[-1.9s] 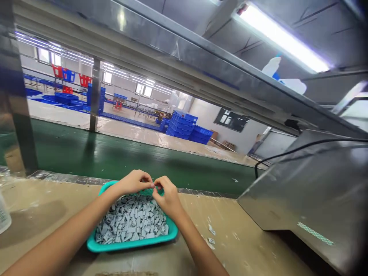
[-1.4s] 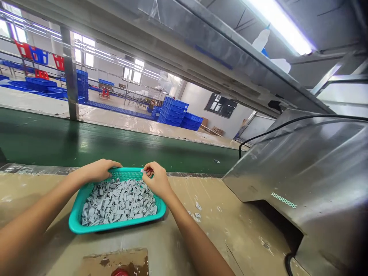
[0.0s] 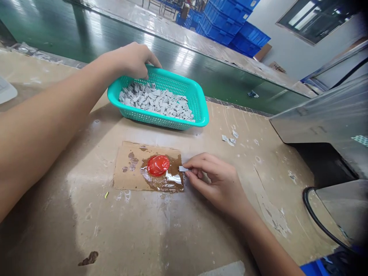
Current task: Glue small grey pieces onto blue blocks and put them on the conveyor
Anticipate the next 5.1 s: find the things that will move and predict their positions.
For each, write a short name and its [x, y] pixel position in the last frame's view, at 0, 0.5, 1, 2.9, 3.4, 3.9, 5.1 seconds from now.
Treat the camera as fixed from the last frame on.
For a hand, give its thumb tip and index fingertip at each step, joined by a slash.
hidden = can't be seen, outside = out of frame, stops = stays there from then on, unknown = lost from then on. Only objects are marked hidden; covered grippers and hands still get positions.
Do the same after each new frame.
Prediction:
teal plastic basket of grey pieces: [158, 100] [164, 100] [164, 102] [162, 115] stops
blue block with grey tip: [253, 94] [253, 94] [253, 94] [253, 94] [226, 75] [263, 6] [217, 6]
small flat grey piece: [183, 169] [192, 165] [187, 171] hidden hidden [197, 178] hidden
left hand: [149, 75]/[159, 67] [144, 72]/[160, 66] [146, 73]/[162, 66] [227, 81]/[237, 72] [221, 82]/[218, 79] [242, 42]/[240, 30] [247, 41]/[232, 28]
right hand: [189, 169]/[182, 170] [199, 168]/[191, 164] [196, 171]/[186, 172] [196, 171]/[193, 172] unknown

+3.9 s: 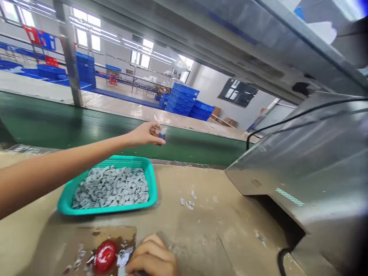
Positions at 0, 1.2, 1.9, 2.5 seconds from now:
blue block with grey tip: [161, 136] [97, 179] [98, 157] [104, 147]
small flat grey piece: [122, 271] [103, 178] [98, 165] hidden
left hand: [161, 145]/[161, 137] [111, 193]/[110, 181] [102, 163]/[116, 154] [97, 146]/[113, 138]
right hand: [131, 274]/[126, 273] [116, 185]/[99, 186] [113, 186]/[95, 173] [131, 185]/[125, 180]

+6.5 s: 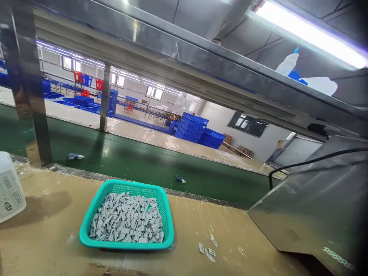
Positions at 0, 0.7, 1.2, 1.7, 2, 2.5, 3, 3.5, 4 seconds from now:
blue block with grey tip: [181, 180] [181, 180] [181, 180] [181, 180] [181, 180] [133, 171] [115, 179] [116, 192] [127, 204]
small flat grey piece: hidden hidden [148, 228] [152, 255] [154, 271] outside outside outside outside

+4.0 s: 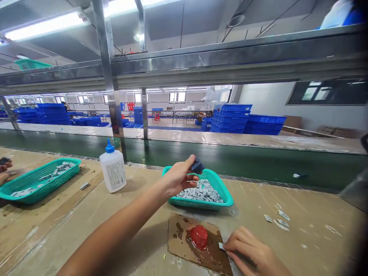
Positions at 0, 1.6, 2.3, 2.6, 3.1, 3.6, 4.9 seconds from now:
blue block with grey tip: [197, 166] [190, 153] [196, 162] [188, 148] [177, 144] [160, 148] [158, 153]
blue block with grey tip: [299, 176] [299, 176] [299, 176] [299, 176] [299, 176] [299, 176] [202, 160]
small flat grey piece: [222, 246] [217, 173] [202, 167] [191, 160] hidden hidden hidden
left hand: [197, 153]/[200, 166] [197, 163]/[193, 161] [206, 175]/[198, 174] [197, 162]/[192, 161] [178, 151]/[181, 150] [160, 149]/[161, 151] [206, 161]/[205, 160]
right hand: [228, 244]/[226, 255] [218, 174]/[216, 174] [204, 167]/[202, 170] [200, 175]/[191, 165] [203, 173]/[197, 173] [209, 191]/[200, 189] [213, 173]/[216, 176]

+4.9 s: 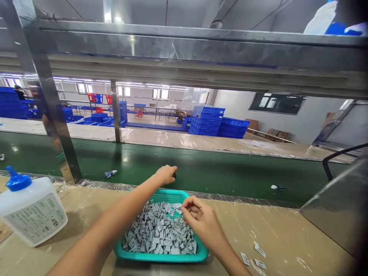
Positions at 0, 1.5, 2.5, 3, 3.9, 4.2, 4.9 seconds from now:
blue block with grey tip: [174, 174] [149, 258] [175, 269] [180, 261] [176, 266] [173, 258] [172, 228]
small flat grey piece: [180, 208] outside outside outside outside [185, 262] [176, 233]
left hand: [179, 174]/[177, 171] [159, 256]/[165, 245] outside/[182, 269] outside/[182, 271] outside/[181, 271] [175, 272]/[175, 262] [175, 238]/[175, 238]
right hand: [181, 203]/[184, 206] outside outside outside outside [191, 269]/[186, 261] [184, 261]/[171, 238]

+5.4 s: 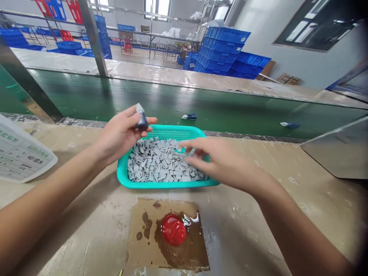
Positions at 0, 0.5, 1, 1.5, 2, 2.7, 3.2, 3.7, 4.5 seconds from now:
blue block with grey tip: [142, 118] [156, 89] [80, 133] stops
blue block with grey tip: [189, 117] [189, 117] [178, 113] hidden hidden [160, 153] [181, 166] [177, 167] [179, 173]
small flat grey piece: hidden hidden [215, 147] [203, 266] hidden [203, 263] [204, 255] [233, 239] [194, 177]
left hand: [141, 115]/[148, 110] [143, 104]/[146, 92] unknown
right hand: [186, 155]/[176, 144] [201, 159]/[187, 159] [219, 149]/[210, 145] unknown

